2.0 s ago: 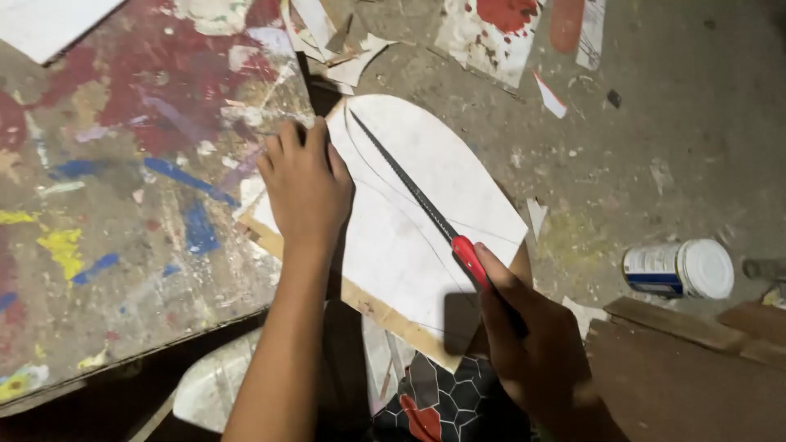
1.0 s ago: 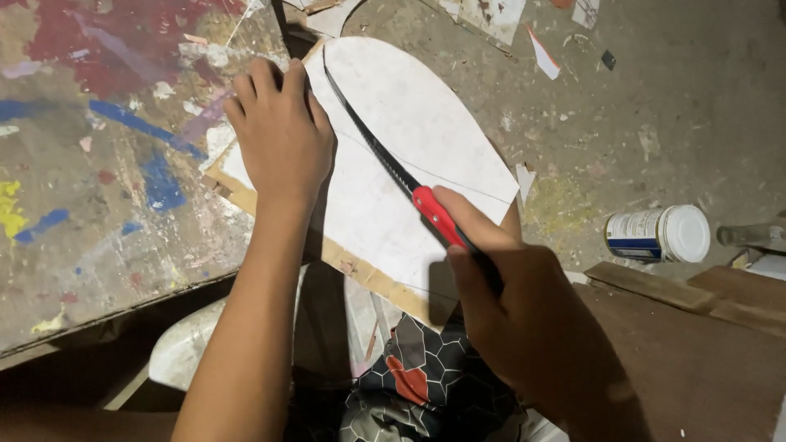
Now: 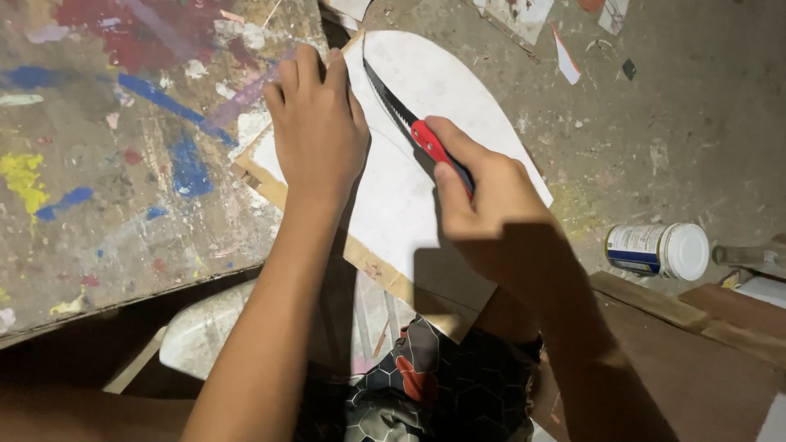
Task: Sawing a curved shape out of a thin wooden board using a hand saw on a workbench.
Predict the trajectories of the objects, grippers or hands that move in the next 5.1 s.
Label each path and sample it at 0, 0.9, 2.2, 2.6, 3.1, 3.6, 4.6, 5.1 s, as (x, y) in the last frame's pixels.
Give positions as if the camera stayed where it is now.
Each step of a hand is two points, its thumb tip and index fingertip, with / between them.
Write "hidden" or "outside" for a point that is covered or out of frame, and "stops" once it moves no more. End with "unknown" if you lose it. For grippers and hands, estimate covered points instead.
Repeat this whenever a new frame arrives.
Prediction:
hand saw with red and black handle: (419, 130) outside (528, 216) (519, 212) (560, 109) (505, 104) outside (502, 207)
right hand: (445, 172)/(431, 118) outside (547, 270)/(540, 204) (556, 263)/(526, 198) (634, 143)/(569, 90) (553, 121)/(491, 154) (480, 22)/outside (542, 291)/(552, 209)

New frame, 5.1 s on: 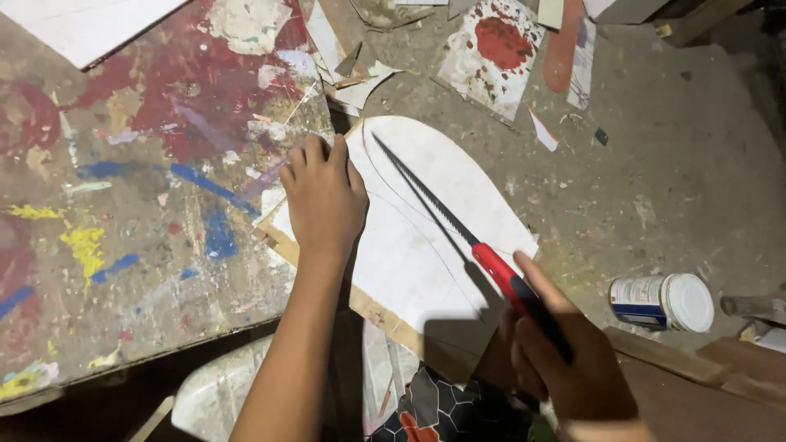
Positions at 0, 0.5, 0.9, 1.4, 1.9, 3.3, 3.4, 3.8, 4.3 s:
hand saw with red and black handle: (481, 252) (473, 255) (449, 208) (371, 136) (465, 69) (507, 235) (505, 239) (480, 260) (453, 267)
right hand: (521, 322)/(524, 252) (515, 317)/(498, 253) (485, 250)/(469, 211) (378, 144)/(379, 128) (492, 108)/(484, 74) (562, 284)/(532, 234) (563, 286)/(536, 235) (527, 329)/(505, 265) (480, 317)/(461, 254)

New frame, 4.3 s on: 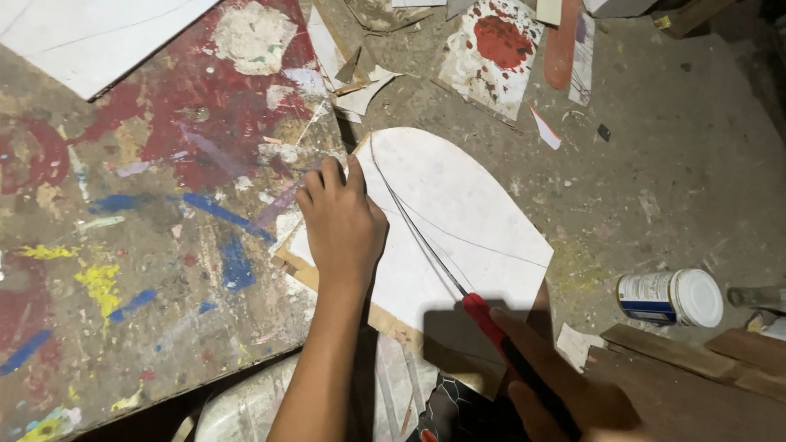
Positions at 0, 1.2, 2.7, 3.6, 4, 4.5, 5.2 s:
hand saw with red and black handle: (473, 302) (430, 200) (519, 254) (509, 237) (455, 188) (381, 150) (388, 153)
thin white board with rounded end: (413, 255) (408, 248) (419, 255) (422, 250) (419, 244) (419, 244) (425, 243)
left hand: (353, 199)/(353, 163) (353, 198)/(349, 161) (353, 195)/(347, 160) (376, 176)/(352, 155) (367, 184)/(350, 150) (367, 188)/(351, 154) (475, 427)/(461, 422)
right hand: (506, 358)/(480, 287) (468, 234)/(445, 194) (579, 304)/(545, 256) (567, 279)/(529, 237) (489, 212)/(463, 180) (391, 152)/(382, 144) (395, 158)/(381, 142)

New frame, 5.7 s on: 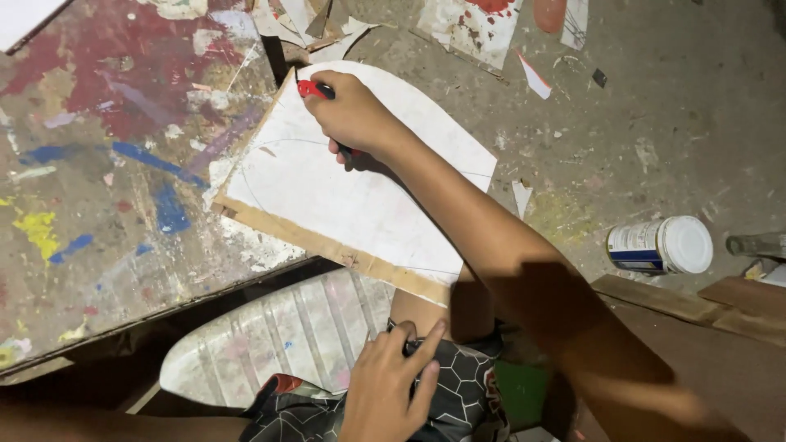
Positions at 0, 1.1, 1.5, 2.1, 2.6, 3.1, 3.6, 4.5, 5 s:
hand saw with red and black handle: (307, 88) (307, 91) (377, 55) (390, 207) (371, 142) (309, 103) (322, 112) stops
thin white board with rounded end: (362, 182) (366, 181) (363, 185) (354, 187) (358, 186) (360, 183) (362, 204) (360, 206) (365, 200)
left hand: (434, 363)/(441, 320) (289, 120)/(275, 82) (282, 118)/(269, 80) (285, 117)/(267, 81) (287, 119)/(269, 82) (291, 116)/(279, 77) (301, 123)/(305, 91) (301, 128)/(299, 92) (288, 116)/(267, 83)
right hand: (315, 96)/(308, 80) (316, 103)/(319, 95) (394, 99)/(394, 65) (416, 248)/(404, 209) (391, 165)/(386, 147) (318, 115)/(318, 94) (328, 119)/(336, 106) (340, 123)/(326, 117) (330, 145)/(314, 128)

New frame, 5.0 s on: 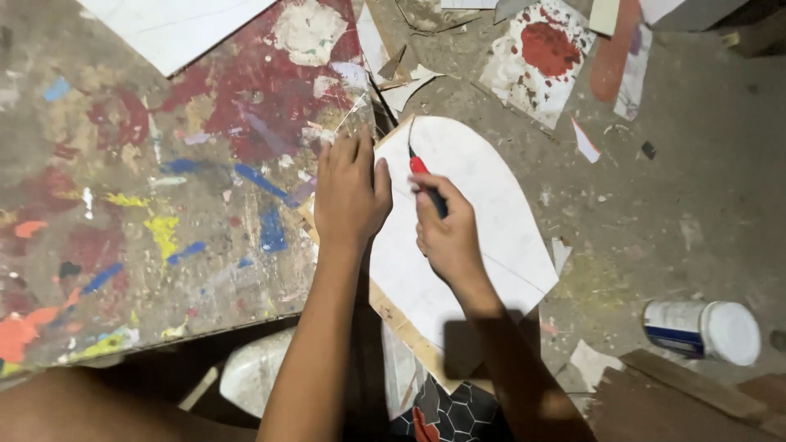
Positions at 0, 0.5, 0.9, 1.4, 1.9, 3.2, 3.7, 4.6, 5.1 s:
hand saw with red and black handle: (416, 165) (420, 156) (418, 156) (417, 154) (414, 157) (517, 129) (564, 212) (484, 245) (469, 239)
thin white board with rounded end: (430, 243) (433, 241) (430, 239) (436, 235) (429, 239) (431, 243) (433, 224) (424, 209) (413, 211)
left hand: (382, 162)/(368, 131) (385, 164)/(372, 152) (385, 163)/(369, 154) (392, 157)/(377, 146) (394, 132)/(375, 137) (390, 143)/(363, 104) (394, 173)/(371, 135) (375, 160)/(357, 128) (388, 157)/(381, 118)
right hand: (420, 195)/(407, 177) (420, 162)/(421, 167) (420, 171)/(425, 167) (417, 180)/(425, 166) (412, 183)/(420, 171) (512, 152)/(522, 144) (573, 249)/(579, 227) (500, 275)/(487, 242) (496, 292)/(479, 234)

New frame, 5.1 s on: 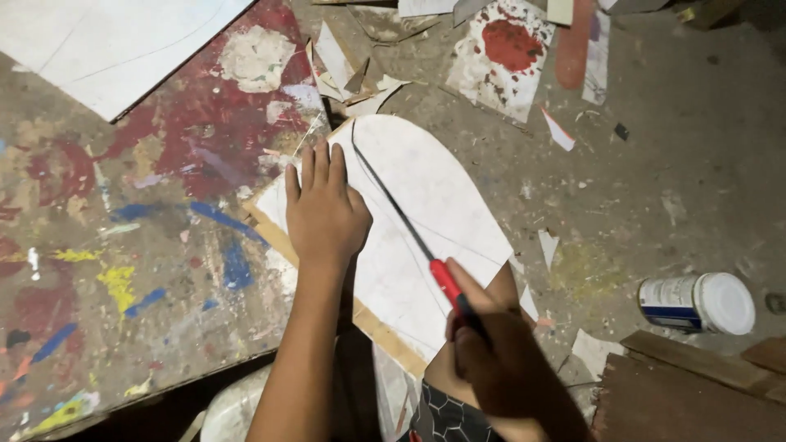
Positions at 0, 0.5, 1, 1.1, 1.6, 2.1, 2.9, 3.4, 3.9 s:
hand saw with red and black handle: (437, 268) (431, 284) (435, 270) (432, 256) (432, 251) (412, 239) (402, 239) (375, 151) (379, 153)
thin white board with rounded end: (383, 239) (380, 234) (382, 236) (383, 238) (383, 240) (383, 242) (391, 236) stops
right hand: (470, 323)/(448, 261) (454, 336)/(436, 286) (461, 314)/(445, 268) (459, 295)/(439, 253) (456, 292)/(443, 250) (437, 283)/(426, 239) (430, 286)/(413, 239) (382, 158)/(380, 145) (399, 159)/(394, 146)

